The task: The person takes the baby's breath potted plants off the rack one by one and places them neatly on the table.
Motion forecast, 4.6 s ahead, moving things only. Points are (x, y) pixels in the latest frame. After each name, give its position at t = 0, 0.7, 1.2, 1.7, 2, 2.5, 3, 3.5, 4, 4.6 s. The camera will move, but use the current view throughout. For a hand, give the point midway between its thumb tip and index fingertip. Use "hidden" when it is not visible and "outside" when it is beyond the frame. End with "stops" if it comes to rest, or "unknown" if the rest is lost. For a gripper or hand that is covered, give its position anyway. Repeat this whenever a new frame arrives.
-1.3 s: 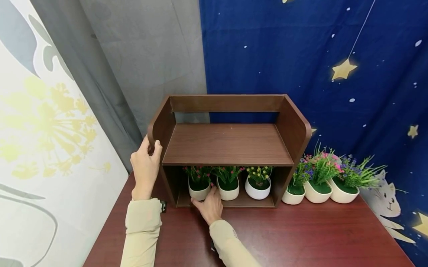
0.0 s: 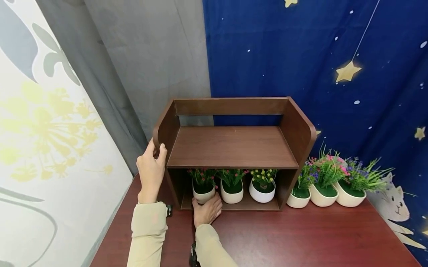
pink flowers in a cream oval pot: (203, 188) (203, 190) (204, 197) (219, 212) (254, 224) (302, 231) (351, 228) (380, 223) (381, 218) (381, 220)
right hand: (201, 195) (202, 198) (202, 208) (221, 229) (254, 244) (297, 250) (343, 246) (374, 240) (377, 237) (376, 237)

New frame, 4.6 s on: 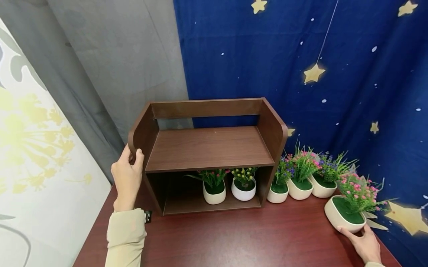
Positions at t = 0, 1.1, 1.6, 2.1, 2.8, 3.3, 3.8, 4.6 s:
right hand: (347, 224) (342, 240) (289, 221) (233, 215) (217, 203) (217, 199) (214, 196) (213, 194)

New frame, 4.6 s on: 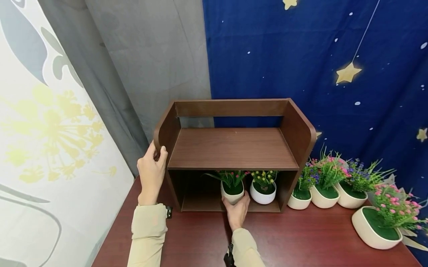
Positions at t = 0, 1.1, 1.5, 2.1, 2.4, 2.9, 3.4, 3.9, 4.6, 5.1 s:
pink flowers in a cream pot with lettering: (233, 188) (232, 202) (239, 218) (253, 228) (263, 237) (284, 240) (317, 240) (339, 240) (345, 234) (345, 229)
right hand: (231, 195) (233, 212) (240, 228) (254, 240) (264, 249) (283, 253) (313, 253) (340, 256) (346, 251) (347, 246)

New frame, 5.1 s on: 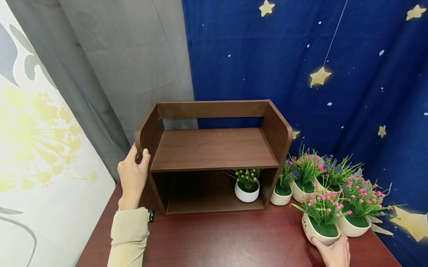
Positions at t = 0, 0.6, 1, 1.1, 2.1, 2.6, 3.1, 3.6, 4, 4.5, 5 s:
pink flowers in a cream pot with lettering: (322, 220) (320, 217) (321, 214) (320, 214) (321, 212) stops
right hand: (325, 236) (324, 234) (325, 230) (325, 230) (324, 229) (324, 229) (323, 228) (323, 225) (326, 233) (305, 239) (271, 225)

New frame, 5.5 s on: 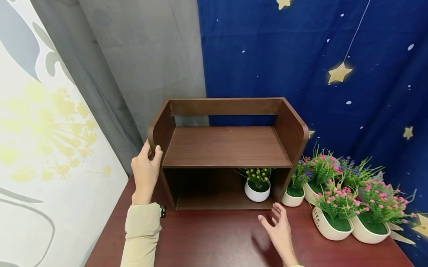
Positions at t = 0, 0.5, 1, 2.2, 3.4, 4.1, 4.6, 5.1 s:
right hand: (264, 210) (261, 204) (261, 202) (258, 193) (255, 189) (256, 191) (256, 193) (254, 197)

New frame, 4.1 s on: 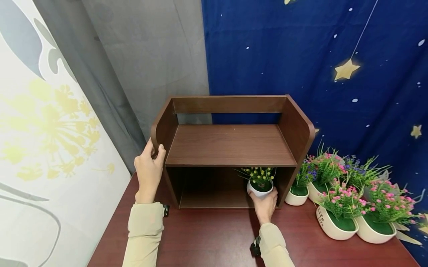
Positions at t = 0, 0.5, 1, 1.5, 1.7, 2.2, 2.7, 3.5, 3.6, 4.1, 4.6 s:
yellow flowers in a round white pot: (260, 183) (259, 184) (258, 187) (258, 192) (258, 194) (262, 199) (269, 205) (279, 217) (281, 218) (290, 224) (298, 227)
right hand: (259, 190) (259, 192) (257, 196) (257, 202) (258, 204) (262, 208) (269, 216) (280, 229) (282, 231) (291, 237) (300, 240)

